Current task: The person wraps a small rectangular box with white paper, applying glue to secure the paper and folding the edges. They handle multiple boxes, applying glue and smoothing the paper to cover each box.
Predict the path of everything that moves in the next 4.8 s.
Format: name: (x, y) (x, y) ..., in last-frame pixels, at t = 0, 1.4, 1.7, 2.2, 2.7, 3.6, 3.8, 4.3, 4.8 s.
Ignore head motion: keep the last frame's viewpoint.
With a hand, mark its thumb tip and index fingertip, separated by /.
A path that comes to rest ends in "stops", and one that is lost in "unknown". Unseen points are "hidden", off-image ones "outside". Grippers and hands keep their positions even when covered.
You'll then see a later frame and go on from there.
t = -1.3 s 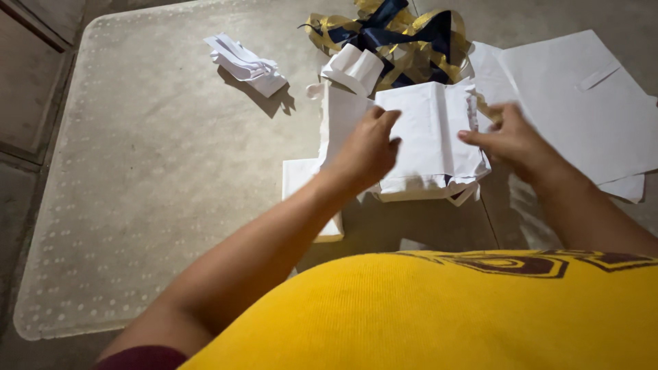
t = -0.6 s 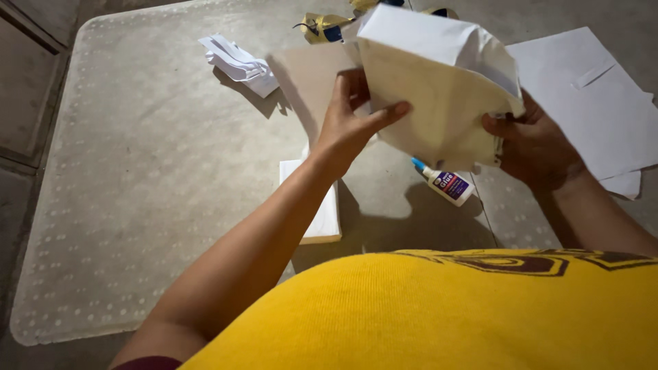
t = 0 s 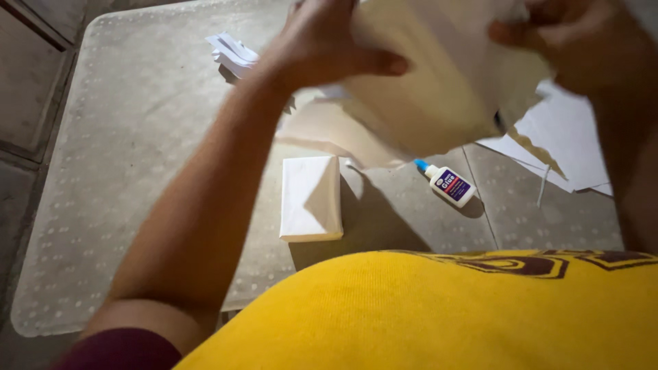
large box wrapped in torn white paper: (442, 67) (307, 42) (310, 58) (287, 93) (327, 130) (403, 86) (397, 100) (401, 106) (407, 116)
torn piece of white wrapping paper: (334, 132) (424, 165) (466, 95) (451, 65) (436, 35) hidden hidden (447, 31) (447, 31)
left hand: (399, 68)/outside (260, 24)/(263, 35) (278, 46)/(260, 51) (255, 85)/(246, 93) (289, 126)/(290, 136) (307, 111)/(312, 110) (326, 105)/(327, 104) (349, 112)/(340, 99) (369, 113)/(352, 69)
right hand: (493, 37)/(493, 10) (448, 120)/(447, 119) (518, 66)/(510, 65) unknown

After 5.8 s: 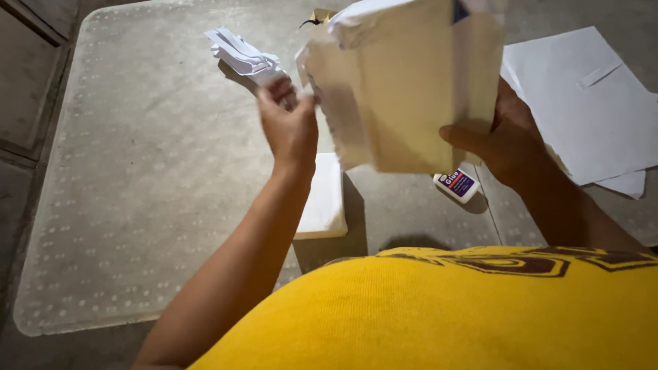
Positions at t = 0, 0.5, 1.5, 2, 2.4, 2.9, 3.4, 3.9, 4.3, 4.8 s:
large box wrapped in torn white paper: (416, 87) (397, 83) (418, 90) (387, 100) (389, 141) (395, 138) (392, 112) (393, 152) (386, 156) (381, 158)
left hand: (313, 90)/(289, 73) (331, 81)/(319, 61) (317, 93)/(318, 63) (329, 79)/(317, 39) (343, 109)/(327, 69) (357, 113)/(319, 86) (364, 101)/(327, 88) (373, 132)/(355, 123) (368, 149)/(363, 127) (363, 145)/(364, 124)
right hand: (448, 132)/(452, 88) (426, 139)/(426, 79) (464, 95)/(446, 60) (426, 114)/(416, 86) (422, 143)/(414, 124) (423, 141)/(416, 121) (419, 132)/(431, 93) (407, 155)/(409, 133) (402, 167)/(416, 133) (408, 172)/(404, 136)

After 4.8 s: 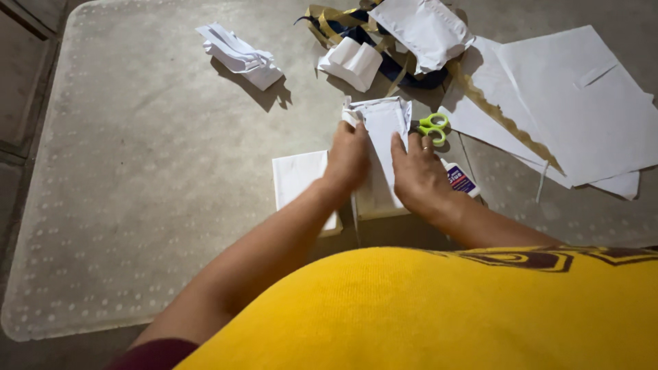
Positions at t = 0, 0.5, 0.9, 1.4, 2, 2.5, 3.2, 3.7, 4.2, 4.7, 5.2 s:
large box wrapped in torn white paper: (378, 154) (383, 151) (383, 151) (383, 151) (383, 151) (376, 149) (335, 155) (334, 163) (348, 205) (341, 203) (351, 168)
small white wrapped box: (301, 187) (311, 185) (240, 159) (214, 158) stops
white paper sheet: (578, 103) (578, 103) (578, 103) (578, 103) (601, 104) (552, 49) (485, 34) (328, 36) (377, 149) (354, 150) (317, 125)
left hand: (361, 141)/(362, 121) (341, 197)/(287, 136) (271, 165)/(212, 115) (297, 135)/(245, 99) (355, 167)/(322, 148) (385, 168)/(339, 135) (366, 189)/(350, 121) (367, 192)/(320, 137) (367, 180)/(340, 139) (332, 166)/(332, 137) (318, 172)/(331, 149)
right hand: (406, 168)/(401, 133) (418, 145)/(438, 117) (438, 146)/(455, 125) (593, 192)/(611, 190) (629, 168)/(635, 170) (589, 48)/(588, 59) (576, 8)/(573, 11) (492, 72)/(489, 75) (468, 135)/(477, 124) (366, 222)/(338, 157) (400, 103)/(377, 81)

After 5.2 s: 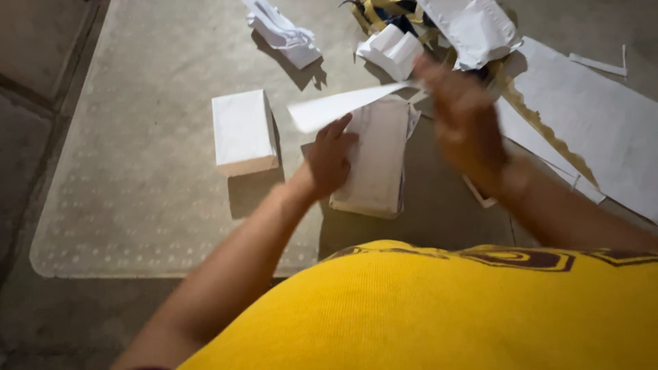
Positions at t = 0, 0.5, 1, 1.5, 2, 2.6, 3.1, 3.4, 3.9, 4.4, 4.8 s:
large box wrapped in torn white paper: (372, 156) (366, 168) (370, 180) (365, 200) (363, 202) (379, 148) (382, 160) (386, 166) (379, 171) stops
white paper sheet: (350, 105) (387, 89) (392, 117) (384, 138) (379, 139) (445, 40) (432, 93) stops
white glue bottle with blue tip: (479, 192) (479, 192) (479, 192) (479, 192) (479, 192) (479, 192) (471, 172) (467, 144) (380, 91) (371, 96) (372, 117)
left hand: (339, 158)/(354, 135) (339, 160)/(354, 123) (353, 150)/(356, 121) (337, 142)/(337, 127) (334, 147)/(337, 133) (349, 154)/(357, 128) (359, 159)/(358, 116) (359, 162)/(363, 107) (354, 168)/(361, 112) stops
right hand: (436, 91)/(416, 66) (483, 75)/(462, 59) (420, 152)/(401, 138) (398, 198)/(386, 178) (389, 202)/(376, 183) (500, 85)/(493, 77) (462, 178)/(490, 170) (456, 148)/(462, 143) (381, 101)/(397, 77) (373, 103)/(389, 85) (373, 123)/(391, 106)

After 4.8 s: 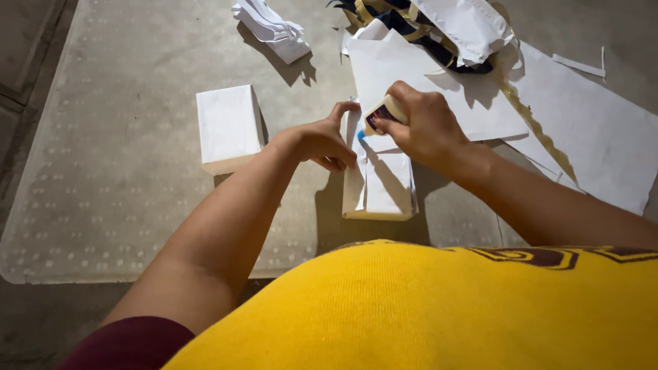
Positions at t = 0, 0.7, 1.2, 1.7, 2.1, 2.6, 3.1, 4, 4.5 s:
large box wrapped in torn white paper: (378, 170) (378, 168) (380, 167) (376, 163) (374, 153) (371, 180) (364, 196) stops
white paper sheet: (432, 90) (432, 90) (432, 90) (432, 90) (419, 82) (404, 115) (387, 137) (381, 136) (378, 132)
white glue bottle with blue tip: (383, 116) (387, 164) (430, 156) (464, 175) stops
left hand: (353, 164)/(356, 109) (350, 164)/(354, 107) (347, 165)/(354, 109) (346, 162)/(356, 114) (348, 160)/(342, 107) (351, 151)/(347, 136) (336, 131)/(348, 126) (337, 135)/(351, 133) (335, 132)/(351, 131)
right hand: (374, 123)/(391, 106) (375, 172)/(387, 155) (434, 159)/(434, 155) (446, 167)/(465, 135) (417, 121)/(411, 106) (378, 155)/(369, 136) (351, 191)/(337, 168) (370, 180)/(368, 145) (366, 178)/(365, 141)

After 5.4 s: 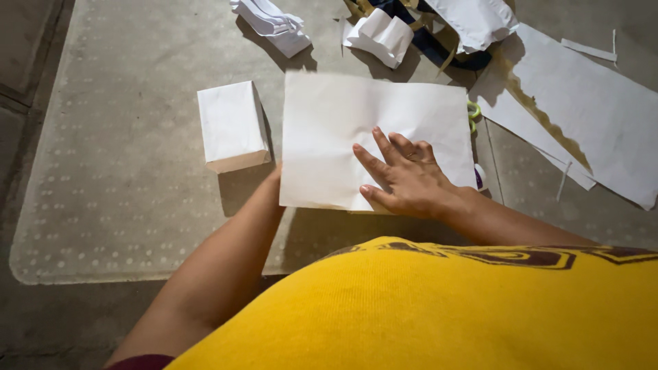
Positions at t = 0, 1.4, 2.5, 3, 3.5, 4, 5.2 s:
white paper sheet: (375, 144) (375, 136) (367, 142) (359, 151) (357, 166) (348, 157) (348, 118)
left hand: (316, 124)/(337, 127) (404, 142)/(378, 96) (369, 239)/(348, 182) (345, 230)/(344, 198) (339, 229)/(341, 207) (336, 202)/(330, 190) (353, 165)/(349, 165)
right hand: (365, 191)/(358, 148) (369, 194)/(369, 149) (351, 187)/(344, 143) (344, 198)/(328, 169) (338, 136)/(328, 107) (370, 84)/(380, 52) (489, 169)/(494, 166)

